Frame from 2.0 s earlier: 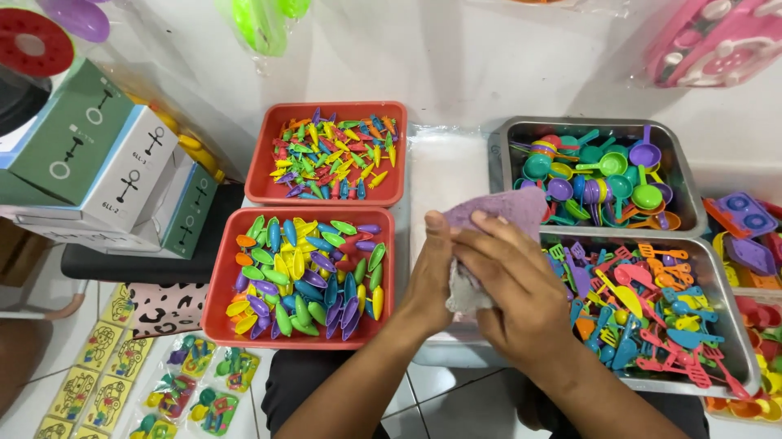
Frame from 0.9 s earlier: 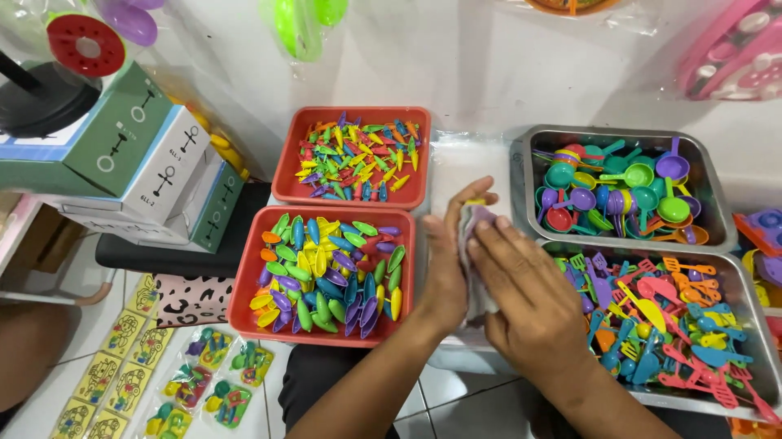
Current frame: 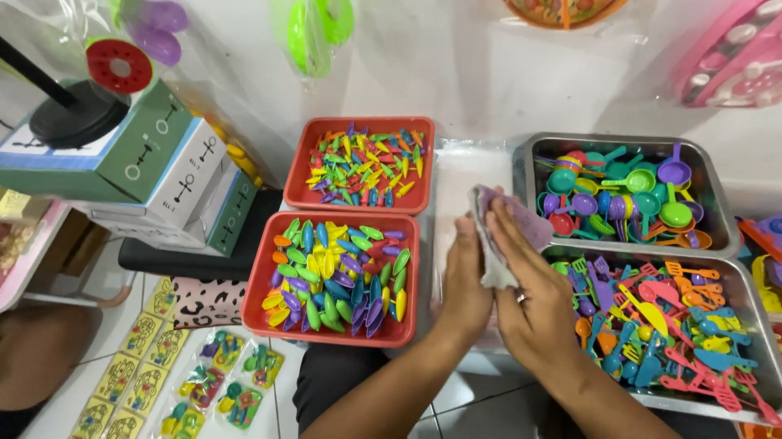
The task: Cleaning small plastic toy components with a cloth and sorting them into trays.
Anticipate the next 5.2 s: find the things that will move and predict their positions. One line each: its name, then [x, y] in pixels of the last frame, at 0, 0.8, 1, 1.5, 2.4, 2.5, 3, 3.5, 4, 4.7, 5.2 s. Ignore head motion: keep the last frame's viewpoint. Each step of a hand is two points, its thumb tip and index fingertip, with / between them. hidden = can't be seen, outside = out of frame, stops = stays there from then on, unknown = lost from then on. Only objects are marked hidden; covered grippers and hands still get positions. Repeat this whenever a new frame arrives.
purple cleaning cloth: [503, 234] [483, 246] [497, 251] [456, 274] [584, 267] [657, 255] [601, 274] [537, 266] [529, 272] [529, 273] [518, 286]
yellow toy stove: [450, 219] [461, 207] [452, 211] [434, 220] [444, 216] [475, 216] [465, 210] stops
left hand: [461, 227]/[497, 207] [418, 214]/[473, 175] [410, 221]/[476, 180] [385, 222]/[450, 173] [444, 181]/[444, 159] [478, 184]/[474, 166] [586, 274]/[567, 200] [525, 268]/[522, 242] [531, 274]/[520, 249] [531, 273]/[539, 263] [497, 274]/[508, 252]
right hand: [504, 292]/[489, 220] [489, 306]/[463, 235] [488, 308]/[463, 235] [481, 334]/[450, 258] [623, 258]/[581, 238] [681, 229]/[655, 227] [612, 258]/[614, 239] [554, 256]/[552, 238] [544, 273]/[553, 257] [537, 272]/[534, 247] [542, 251]/[544, 237]

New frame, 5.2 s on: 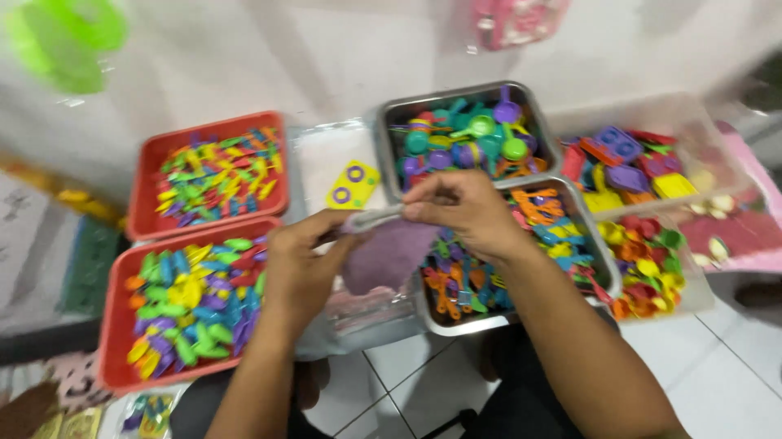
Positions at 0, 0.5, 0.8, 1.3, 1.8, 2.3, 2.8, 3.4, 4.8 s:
purple cleaning cloth: [386, 250] [379, 254] [307, 202] [274, 230] [293, 200] [347, 207] [326, 219] [349, 219] [362, 211]
small yellow toy pot: hidden hidden hidden hidden [622, 259] [500, 208] [351, 201] [381, 206] [378, 188]
left hand: [362, 243]/[365, 220] [361, 266]/[358, 259] [297, 222]/[299, 212] [271, 220]/[279, 201] [283, 215]/[282, 194] [332, 220]/[349, 209] [302, 216]/[336, 211] [337, 207]/[368, 236] [341, 206]/[375, 221]
right hand: [405, 212]/[405, 199] [415, 233]/[419, 218] [636, 212]/[650, 190] [614, 264]/[621, 249] [618, 272]/[627, 256] [514, 230]/[518, 180] [349, 220]/[350, 180] [382, 221]/[383, 180] [378, 206]/[368, 169]

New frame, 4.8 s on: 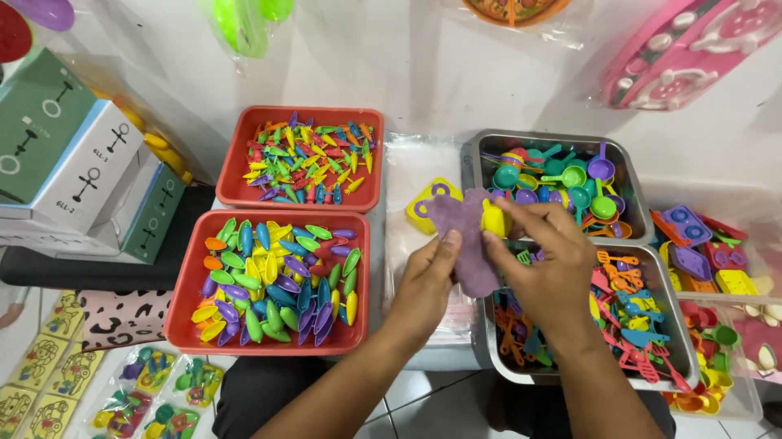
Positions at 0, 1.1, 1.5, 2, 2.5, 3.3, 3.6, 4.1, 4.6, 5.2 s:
purple cleaning cloth: [467, 238] [448, 231] [449, 235] [442, 236] [447, 242] [464, 237] [454, 242] [461, 257] [426, 233] [312, 202]
small yellow toy pot: [492, 219] [482, 229] [482, 239] [485, 254] [481, 247] [476, 258] [474, 262] [479, 249] [483, 236] [433, 187]
left hand: [448, 228]/[477, 251] [440, 232]/[454, 226] [447, 258]/[458, 261] [438, 246]/[456, 239] [443, 251]/[458, 237] [453, 230]/[461, 224] [456, 232]/[452, 215] [469, 235]/[448, 273] [440, 228]/[434, 210] [267, 183]/[276, 165]
right hand: [484, 237]/[490, 198] [461, 248]/[487, 209] [468, 258]/[479, 214] [466, 296]/[474, 225] [482, 273]/[467, 229] [484, 273]/[484, 213] [465, 264]/[471, 258] [479, 252]/[487, 263] [488, 252]/[482, 253] [446, 195]/[444, 189]

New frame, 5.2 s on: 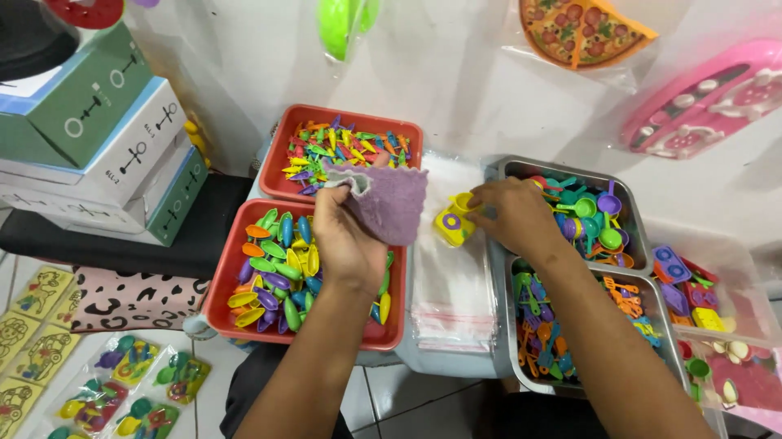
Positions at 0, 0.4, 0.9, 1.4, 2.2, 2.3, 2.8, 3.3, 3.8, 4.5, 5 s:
purple cleaning cloth: [385, 201] [384, 207] [429, 240] [468, 241] [517, 314] [522, 313] [530, 307] [496, 277] [451, 231] [487, 250] [478, 240]
yellow toy stove: [455, 224] [450, 219] [445, 195] [451, 197] stops
left hand: [347, 179]/[356, 163] [337, 177]/[366, 169] [393, 200]/[407, 195] [440, 204]/[437, 210] [464, 235]/[455, 222] [471, 241]/[461, 232] [520, 302]/[504, 269] [508, 285]/[493, 289] [480, 241]/[457, 220] [483, 256]/[470, 270] [469, 274]/[475, 265]
right hand: [474, 213]/[473, 207] [474, 237]/[456, 189] [452, 219]/[467, 184] [471, 268]/[466, 226] [534, 313]/[532, 291] [538, 316]/[539, 298] [535, 317]/[535, 298] [577, 193]/[574, 188] [575, 195]/[573, 195] [559, 252]/[557, 234] [533, 259]/[533, 244]

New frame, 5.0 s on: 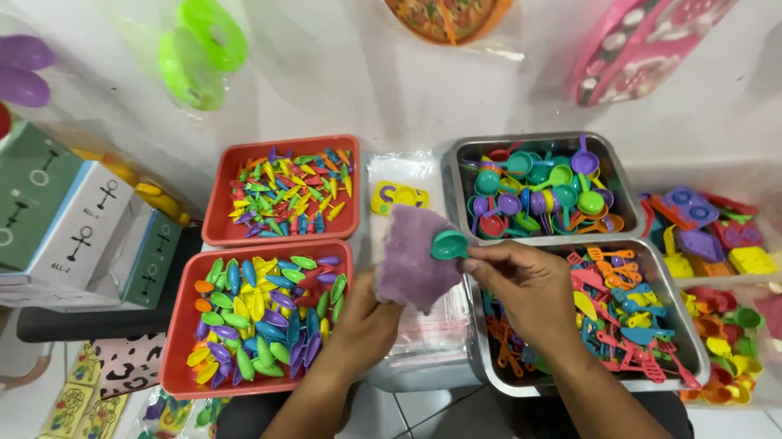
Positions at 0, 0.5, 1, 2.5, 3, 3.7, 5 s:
purple cleaning cloth: [415, 256] [444, 279] [416, 272] [478, 295] [434, 263] [433, 262] [363, 262]
teal toy frying pan: [450, 246] [462, 282] [446, 287] hidden [461, 282] [450, 252] [422, 254]
left hand: [411, 294]/[418, 282] [426, 301]/[443, 270] [413, 280]/[411, 277] [457, 299]/[463, 268] [428, 286]/[423, 271] [427, 260]/[435, 256] [326, 258]/[337, 244]
right hand: [473, 267]/[470, 250] [485, 291]/[472, 284] [456, 299]/[444, 283] [508, 320]/[501, 305] [483, 295]/[467, 269] [478, 258]/[459, 250] [461, 267]/[464, 257]

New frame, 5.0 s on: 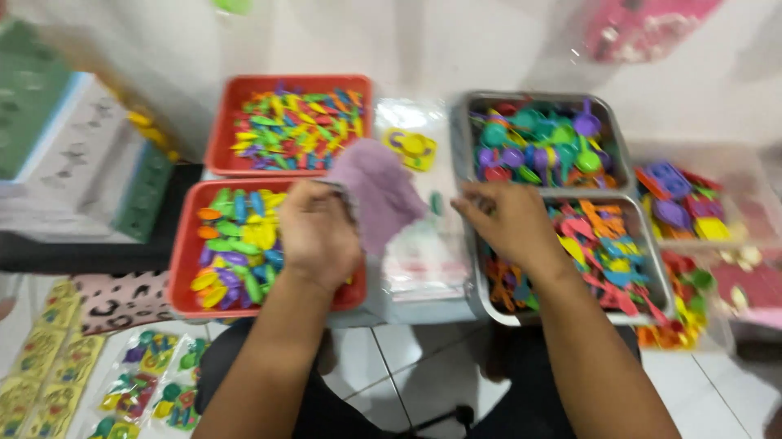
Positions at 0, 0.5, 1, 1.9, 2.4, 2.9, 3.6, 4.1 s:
purple cleaning cloth: [376, 193] [359, 178] [367, 172] [379, 176] [443, 198] [423, 194] [427, 196] [441, 196]
yellow toy utensil set: [571, 250] [571, 250] [565, 243] [500, 261] stops
pink toy utensil set: [574, 227] hidden hidden [576, 230] [578, 199] [477, 189] [501, 176] [488, 173]
left hand: [338, 185]/[349, 172] [358, 167]/[354, 157] [363, 167]/[361, 151] [383, 164]/[377, 159] [436, 190]/[440, 213] [468, 218]/[452, 191] [445, 201]/[434, 182] [446, 203]/[460, 226]
right hand: [463, 213]/[465, 205] [582, 214]/[584, 198] [549, 263]/[557, 236] [574, 256]/[576, 254] [552, 226]/[566, 210] [472, 214]/[494, 203] [493, 201]/[502, 192] [469, 208]/[480, 187]

